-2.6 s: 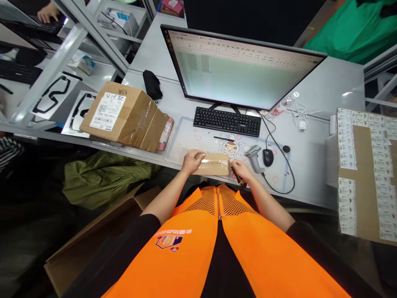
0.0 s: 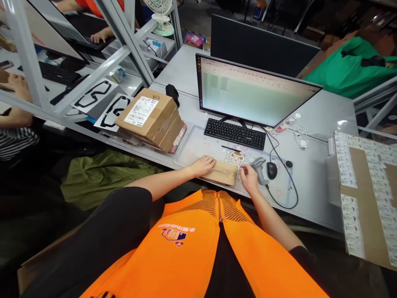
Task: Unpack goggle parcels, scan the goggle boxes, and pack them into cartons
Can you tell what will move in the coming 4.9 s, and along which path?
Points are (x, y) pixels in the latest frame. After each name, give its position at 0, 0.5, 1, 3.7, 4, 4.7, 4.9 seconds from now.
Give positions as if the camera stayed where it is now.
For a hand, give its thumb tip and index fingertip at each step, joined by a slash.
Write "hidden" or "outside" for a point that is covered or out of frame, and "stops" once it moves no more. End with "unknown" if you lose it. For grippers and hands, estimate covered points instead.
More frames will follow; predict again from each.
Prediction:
small taped cardboard parcel: (221, 172) (219, 168) (219, 172) (300, 220) hidden hidden hidden
left hand: (213, 168)/(215, 163) (214, 152)/(212, 155) (216, 152)/(215, 154) (255, 158)/(255, 130) (255, 160)/(255, 154) (214, 164)/(213, 149) (215, 174)/(215, 157)
right hand: (239, 170)/(238, 168) (226, 179)/(229, 175) (228, 190)/(228, 190) unknown

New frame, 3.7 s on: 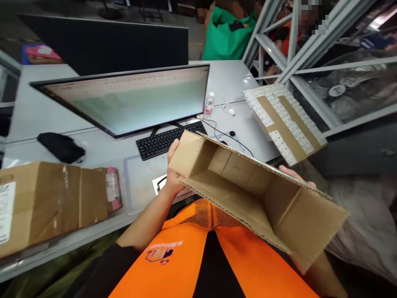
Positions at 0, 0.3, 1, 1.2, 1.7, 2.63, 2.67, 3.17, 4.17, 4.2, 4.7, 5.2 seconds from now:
cardboard parcel with white label: (25, 207) (25, 207) (25, 207) (25, 207) (25, 207) (25, 207) (25, 207) (25, 207) (25, 207) (25, 207) (27, 199) (165, 186)
white goggle box: (163, 185) (163, 185) (176, 177) (179, 179) (173, 184) (175, 190) (173, 194) outside outside outside stops
gray barcode scanner: (216, 154) (216, 154) (216, 154) (216, 154) (213, 153) (210, 152) (210, 152) (211, 155) (211, 159) (210, 159) stops
left hand: (193, 168)/(176, 141) (202, 159)/(200, 151) (175, 182)/(164, 168) (181, 191)/(170, 175) (172, 198)/(159, 184) (176, 206)/(156, 195) (174, 210)/(153, 201) unknown

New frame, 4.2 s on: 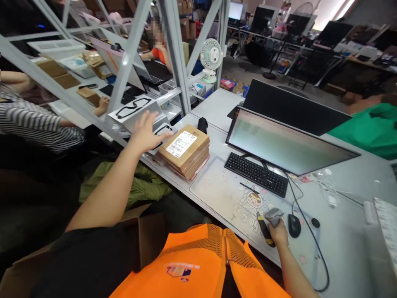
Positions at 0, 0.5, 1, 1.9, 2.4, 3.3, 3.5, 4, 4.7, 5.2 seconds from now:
cardboard parcel with white label: (184, 146) (187, 143) (228, 198) (230, 204) (233, 204) (233, 205) (234, 205) (229, 203) (232, 196) (234, 196)
gray barcode scanner: (274, 218) (275, 217) (280, 217) (281, 216) (280, 214) (279, 215) (279, 216) (284, 219) stops
left hand: (170, 131)/(154, 113) (193, 157)/(180, 132) (221, 220)/(226, 189) (224, 223)/(221, 194) (224, 222)/(224, 192) (224, 220)/(224, 196) (223, 216)/(224, 197) (226, 196)/(223, 187) (230, 181)/(228, 181) (230, 181)/(227, 182)
right hand: (268, 223)/(278, 218) (270, 223)/(278, 218) (280, 216)/(286, 214) (276, 221)/(285, 216) (275, 224)/(274, 220) unknown

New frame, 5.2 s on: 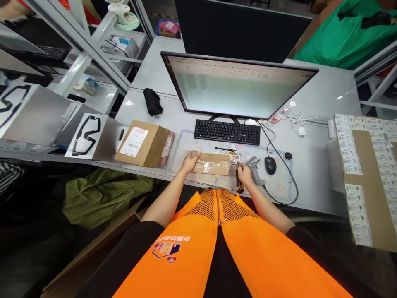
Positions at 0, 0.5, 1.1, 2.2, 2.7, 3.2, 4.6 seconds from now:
cardboard parcel with white label: (211, 164) (210, 164) (210, 164) (211, 167) (228, 181) (223, 174) (220, 172)
yellow and black utility knife: (239, 180) (239, 177) (238, 174) (239, 186) (248, 183) (258, 185) (248, 180)
left hand: (199, 153)/(198, 154) (197, 153)/(197, 154) (198, 153)/(197, 154) (198, 156)/(196, 159) (226, 199)/(225, 201) (220, 169)/(214, 162) (211, 163)/(209, 161)
right hand: (239, 166)/(235, 166) (232, 164)/(231, 169) (231, 160)/(229, 164) (230, 172)/(233, 178) (243, 165)/(243, 171) (250, 170)/(251, 174) (237, 165)/(239, 170)

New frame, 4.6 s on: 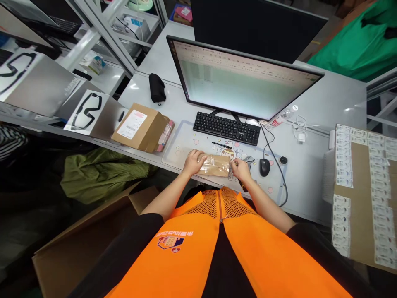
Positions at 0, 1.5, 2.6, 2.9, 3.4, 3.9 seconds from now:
yellow and black utility knife: (239, 177) (240, 168) (235, 177) stops
left hand: (205, 156)/(204, 153) (197, 170)/(192, 155) (201, 168)/(199, 152) (201, 165)/(205, 157) (201, 144)/(198, 147) (199, 148)/(202, 142)
right hand: (231, 161)/(232, 166) (219, 167)/(219, 167) unknown

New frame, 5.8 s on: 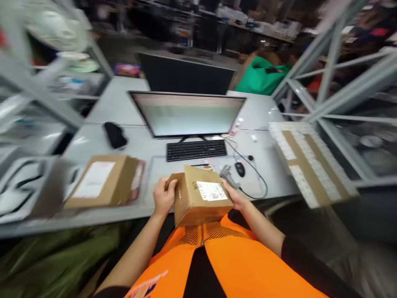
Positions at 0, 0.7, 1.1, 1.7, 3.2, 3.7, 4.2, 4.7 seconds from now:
white goggle box: (195, 185) (195, 185) (192, 186) (187, 188) (15, 217) outside (27, 186) outside
left hand: (174, 180)/(172, 182) (208, 171)/(206, 170) unknown

